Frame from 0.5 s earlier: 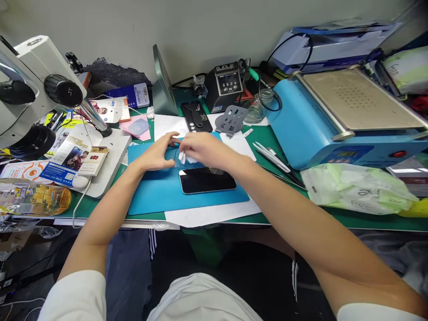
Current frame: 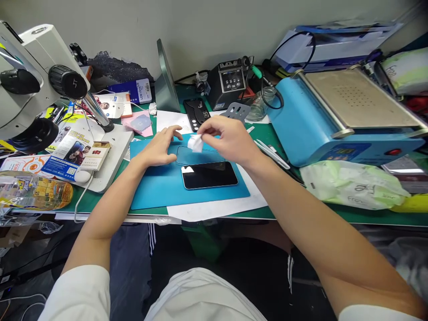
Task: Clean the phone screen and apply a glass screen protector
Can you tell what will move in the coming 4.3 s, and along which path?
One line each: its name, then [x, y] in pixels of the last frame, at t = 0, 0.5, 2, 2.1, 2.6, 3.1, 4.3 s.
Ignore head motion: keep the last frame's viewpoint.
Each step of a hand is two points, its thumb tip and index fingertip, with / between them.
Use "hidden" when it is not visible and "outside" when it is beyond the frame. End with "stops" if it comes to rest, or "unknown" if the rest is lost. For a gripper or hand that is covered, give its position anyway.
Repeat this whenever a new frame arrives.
clear glass screen protector with black rim: [200, 154] [202, 155] [203, 141] [203, 141] [213, 138] [217, 159] [214, 161]
white cleaning wipe: [195, 143] [223, 133] hidden hidden [236, 142] [236, 142] [198, 149]
left hand: [172, 157]/[184, 131] [174, 161]/[190, 135] [188, 155]/[190, 127] [188, 156]/[189, 128] [190, 146]/[194, 118] [202, 179]/[200, 147] [199, 176]/[196, 153]
right hand: [201, 140]/[195, 142] [229, 127]/[224, 127] [215, 127]/[209, 133] [215, 126]/[206, 132] [237, 128]/[219, 140] [233, 137]/[218, 149] [201, 144]/[202, 150]

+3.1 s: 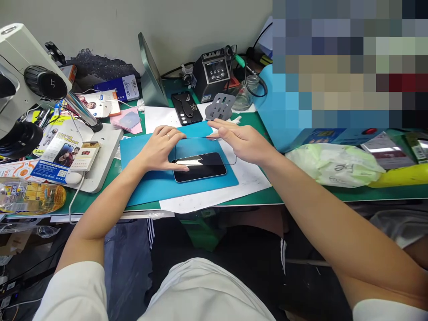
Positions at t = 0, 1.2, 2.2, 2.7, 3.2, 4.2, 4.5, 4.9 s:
clear glass screen protector with black rim: [204, 152] [201, 154] [204, 151] [204, 151] [206, 153] [203, 157] [201, 167] [202, 169]
white cleaning wipe: [216, 133] [184, 143] [196, 144] [192, 148] [194, 139] [194, 144] stops
left hand: [190, 172]/[187, 141] [187, 169]/[183, 147] [190, 169]/[187, 144] [191, 172]/[183, 146] [190, 173]/[182, 149] [190, 170]/[181, 151] [180, 156]/[178, 158] [174, 163]/[177, 164]
right hand: [216, 129]/[204, 142] [187, 138]/[188, 144] [187, 131]/[194, 135] [183, 131]/[188, 134] [190, 121]/[192, 124] [217, 168]/[216, 152] [215, 179]/[210, 161] [214, 178]/[206, 159]

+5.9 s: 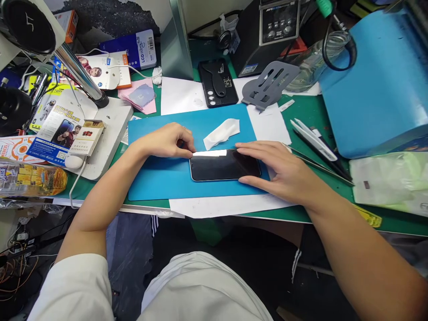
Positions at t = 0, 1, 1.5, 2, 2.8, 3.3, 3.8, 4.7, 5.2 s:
left hand: [191, 157]/[193, 158] [192, 159]/[193, 159] [192, 159]/[192, 159] [193, 159]/[193, 159] [194, 158]/[193, 159] [193, 158]/[193, 158] [191, 161]/[190, 158] [193, 167]/[190, 157] [194, 171]/[190, 156]

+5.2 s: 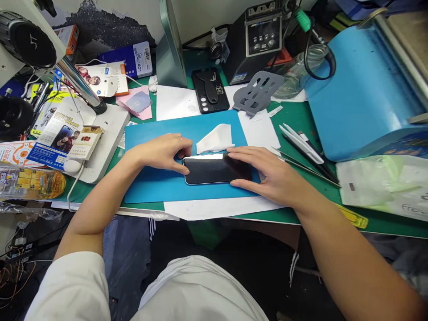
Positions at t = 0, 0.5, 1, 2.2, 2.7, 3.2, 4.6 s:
white cleaning wipe: [215, 139] [215, 139] [215, 139] [215, 139] [215, 139] [215, 139] [199, 160]
left hand: [188, 175]/[185, 161] [188, 177]/[186, 162] [192, 182]/[186, 162] [197, 181]/[192, 160] [197, 181]/[192, 160] [197, 181]/[192, 160] [189, 143]/[187, 147]
right hand: [231, 180]/[223, 155] [231, 181]/[224, 155] [230, 180]/[223, 155] [233, 181]/[227, 153] [232, 182]/[227, 155] [231, 182]/[228, 154] [209, 163]/[204, 167]

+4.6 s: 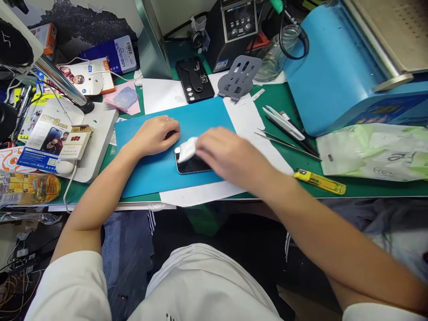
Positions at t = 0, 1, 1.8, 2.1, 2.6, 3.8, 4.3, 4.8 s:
white cleaning wipe: [189, 149] [209, 159] [223, 159] [214, 163] [221, 163] [224, 156] [193, 151] [196, 150]
left hand: [178, 134]/[177, 138] [180, 135]/[179, 138] [181, 134]/[180, 138] [181, 134]/[181, 138] [182, 134]/[180, 138] [182, 135]/[180, 138] [181, 132]/[179, 137] [183, 126]/[180, 132]
right hand: [197, 150]/[194, 155] [187, 183]/[201, 155] [212, 185]/[215, 157] [199, 190]/[205, 161] [209, 192]/[211, 160] [216, 182]/[216, 151] [178, 179]/[185, 147] [177, 181]/[189, 146]

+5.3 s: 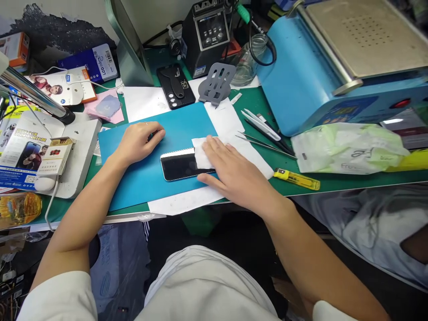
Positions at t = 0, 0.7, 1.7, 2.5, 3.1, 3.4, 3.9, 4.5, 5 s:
white cleaning wipe: [207, 152] [174, 172] [196, 156] [186, 157] [186, 158] [186, 160] [187, 159] [192, 158] [193, 159]
left hand: [163, 133]/[162, 137] [165, 135]/[164, 140] [188, 169]/[190, 170] [185, 153]/[178, 159] [186, 162]/[170, 155] [188, 165]/[174, 159] [189, 164]/[174, 156] [190, 165]/[178, 159] [191, 167]/[178, 161]
right hand: [194, 177]/[199, 143] [175, 194]/[164, 173] [202, 156]/[203, 159] [193, 156]/[199, 157] [193, 162]/[202, 160] [194, 165]/[201, 161] [193, 164]/[204, 158] [196, 167]/[204, 159] [197, 168]/[208, 160]

